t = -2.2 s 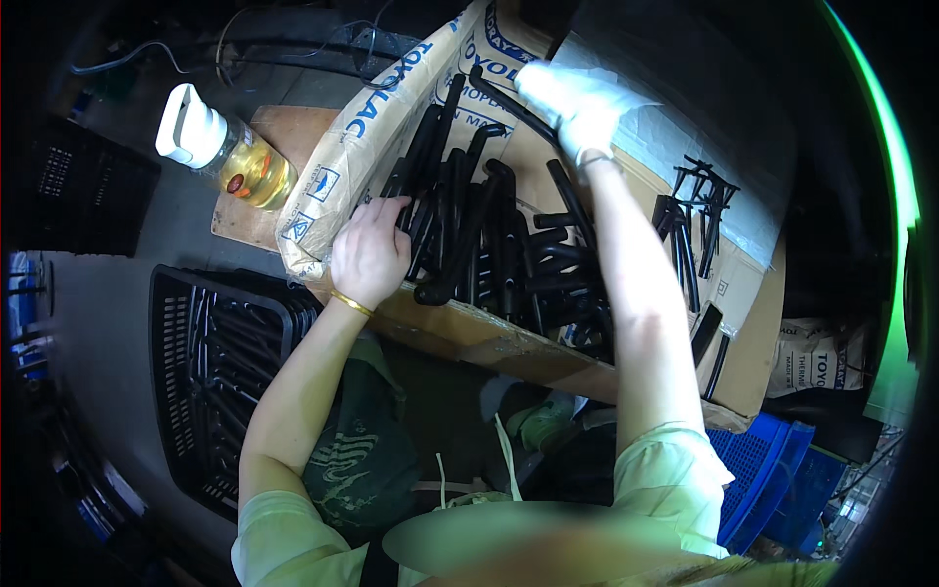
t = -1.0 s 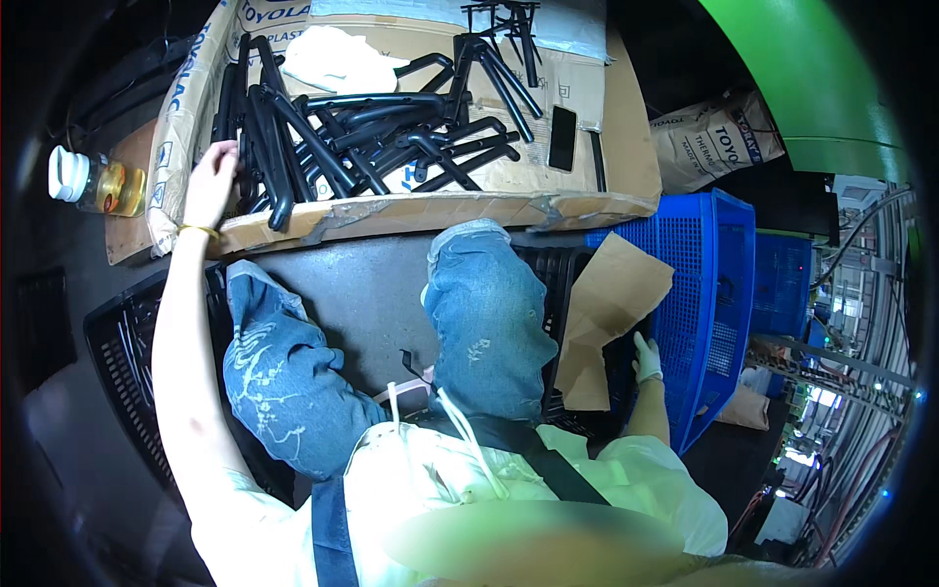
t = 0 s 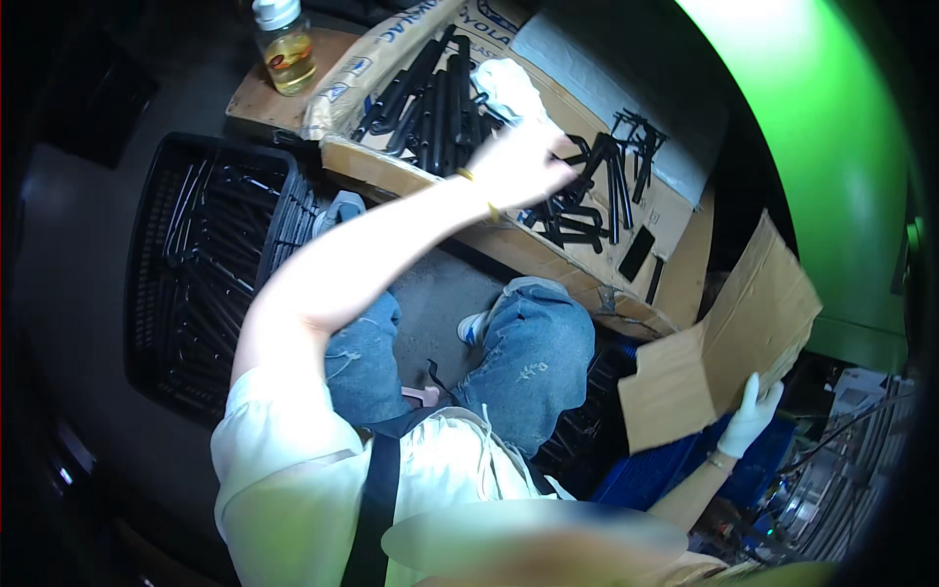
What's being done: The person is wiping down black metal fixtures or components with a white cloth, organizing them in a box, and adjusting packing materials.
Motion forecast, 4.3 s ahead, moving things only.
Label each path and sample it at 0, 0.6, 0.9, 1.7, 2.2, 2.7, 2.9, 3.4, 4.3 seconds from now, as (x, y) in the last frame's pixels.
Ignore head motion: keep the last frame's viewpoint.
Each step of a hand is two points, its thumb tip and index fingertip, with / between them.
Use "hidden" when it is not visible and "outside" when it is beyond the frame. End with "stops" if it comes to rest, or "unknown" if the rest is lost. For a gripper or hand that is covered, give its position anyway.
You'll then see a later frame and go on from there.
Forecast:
torn brown cardboard sheet: (726, 345) (476, 98) (502, 152) (543, 183) (556, 113) (653, 167) (633, 104) (587, 17) (577, 75)
left hand: (567, 173)/(561, 142) (459, 143)/(496, 130) (459, 200)/(482, 176) (449, 232)/(460, 213) (500, 233)/(497, 168) (509, 246)/(525, 171) (427, 172)/(426, 109) (388, 120)/(391, 93) (393, 118)/(390, 95)
right hand: (752, 375)/(758, 370) (551, 283)/(540, 270) (672, 289)/(642, 213) (615, 258)/(610, 245) (533, 269)/(611, 205) (561, 171)/(529, 159) (544, 118)/(534, 111) (535, 67)/(547, 46) (573, 88)/(571, 99)

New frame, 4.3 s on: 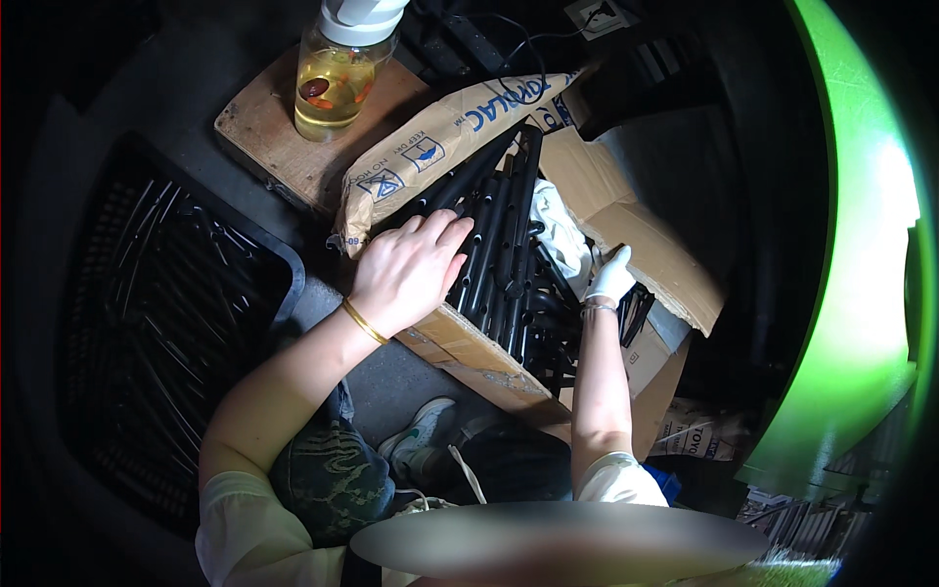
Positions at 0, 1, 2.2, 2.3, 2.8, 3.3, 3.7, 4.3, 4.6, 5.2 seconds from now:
torn brown cardboard sheet: (638, 227) (634, 138) (631, 102) (644, 100) (664, 90) (661, 94) (633, 91) (632, 83) (642, 85) (662, 81)
left hand: (458, 258)/(465, 222) (457, 276)/(467, 236) (446, 291)/(457, 246) (449, 294)/(457, 253) (448, 275)/(448, 243) (443, 278)/(445, 245) (449, 264)/(449, 237) stops
right hand: (631, 243)/(619, 247) (643, 145)/(644, 154) (655, 91)/(656, 104) (670, 85)/(672, 98) (668, 95)/(671, 97) (669, 92)/(687, 82) (644, 83)/(651, 89) (665, 91)/(653, 91) (650, 86)/(644, 85) (662, 83)/(655, 91)

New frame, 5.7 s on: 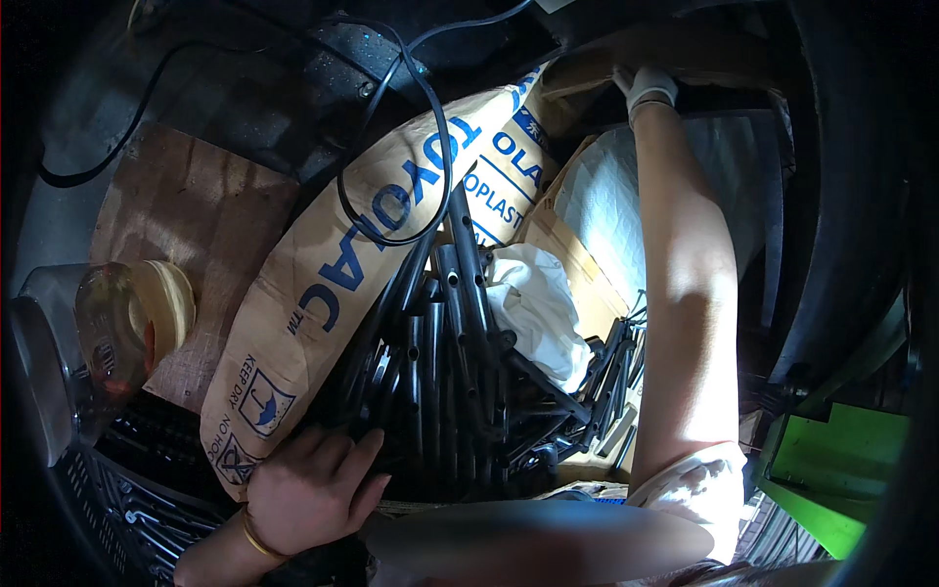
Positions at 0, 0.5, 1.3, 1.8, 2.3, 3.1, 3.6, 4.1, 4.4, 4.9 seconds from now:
torn brown cardboard sheet: (653, 53) (610, 44) (683, 45) (665, 50) (664, 49) (589, 55) (678, 50) (679, 62) (681, 61) (648, 51)
right hand: (645, 63)/(649, 55) (631, 55)/(627, 61) (689, 46)/(686, 45) (666, 43)/(658, 43) (647, 58)/(657, 58) (558, 61)/(584, 62) (670, 46)/(678, 55) (652, 56)/(651, 60) (662, 60)/(655, 64) (640, 47)/(634, 53)

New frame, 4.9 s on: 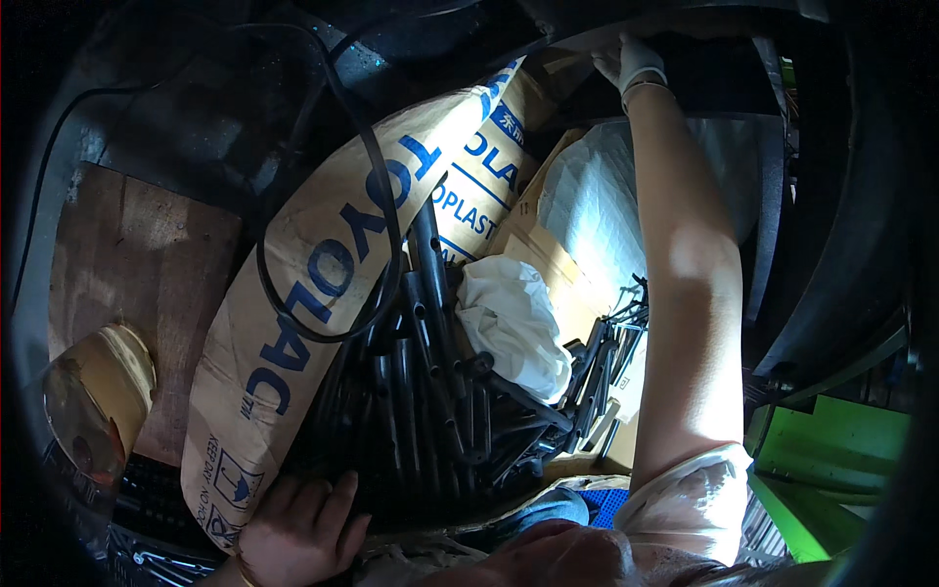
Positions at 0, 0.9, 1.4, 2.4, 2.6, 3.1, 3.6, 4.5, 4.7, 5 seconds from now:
white cloth: (512, 323) (512, 323) (513, 333) (496, 308) (495, 310) (518, 314) stops
torn brown cardboard sheet: (631, 32) (577, 48) (595, 49) hidden hidden hidden hidden hidden hidden hidden
left hand: (362, 525)/(344, 479) (355, 522)/(345, 477) (350, 515)/(341, 476) (362, 521)/(353, 489) (368, 534)/(362, 506) (493, 275)/(492, 252) (452, 214)/(444, 185) (458, 215)/(465, 168) (455, 212)/(461, 168) (514, 196)/(505, 146)
right hand: (622, 28)/(614, 33) (538, 52)/(532, 55) (536, 301)/(538, 269) (495, 339)/(508, 306) (492, 339)/(506, 308) (499, 330)/(508, 299) (539, 210)/(536, 196) (543, 227)/(547, 203) (579, 181)/(585, 164) (588, 154)/(608, 144)

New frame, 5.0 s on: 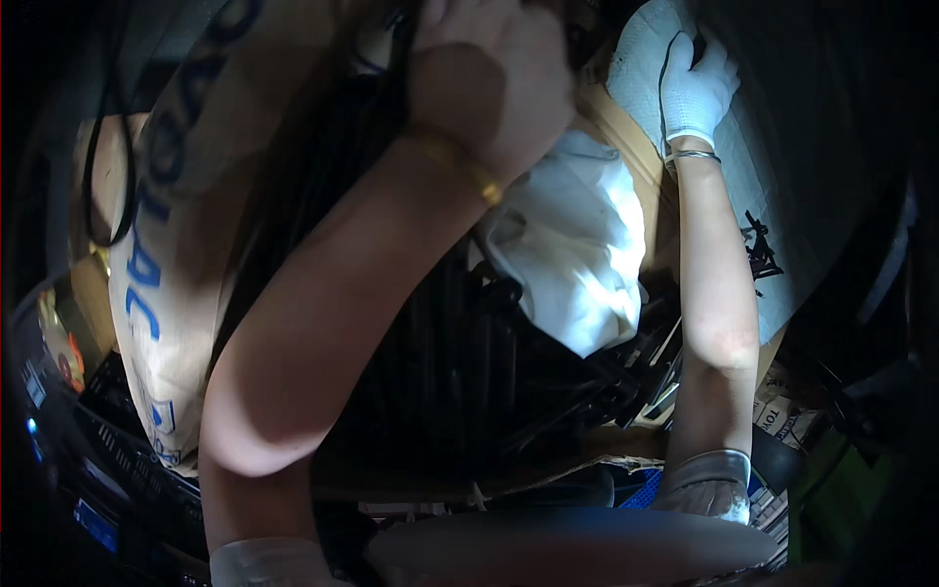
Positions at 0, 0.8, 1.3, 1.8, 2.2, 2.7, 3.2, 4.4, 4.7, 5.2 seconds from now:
left hand: (553, 53)/outside outside outside (580, 15)/outside (566, 30)/outside (553, 27)/outside (553, 32)/outside (553, 40)/(539, 8) stops
right hand: (679, 34)/(705, 29) (661, 41)/(685, 31) (662, 45)/(689, 40) unknown

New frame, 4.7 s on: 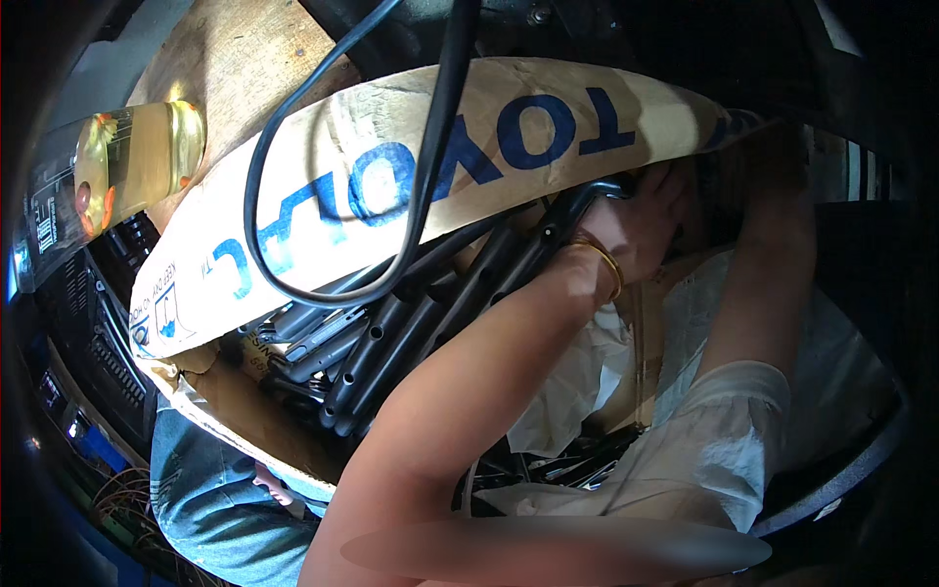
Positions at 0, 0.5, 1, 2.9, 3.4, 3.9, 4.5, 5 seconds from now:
black tube: hidden hidden (796, 158) (798, 138) (807, 165) (783, 154) stops
right hand: (674, 62)/(682, 50) (719, 97)/(727, 87) (741, 151)/(750, 141) (759, 155)/(771, 157) (801, 187)/(795, 164) (766, 147)/(768, 143) (780, 167)/(770, 151) (781, 162)/(770, 142)

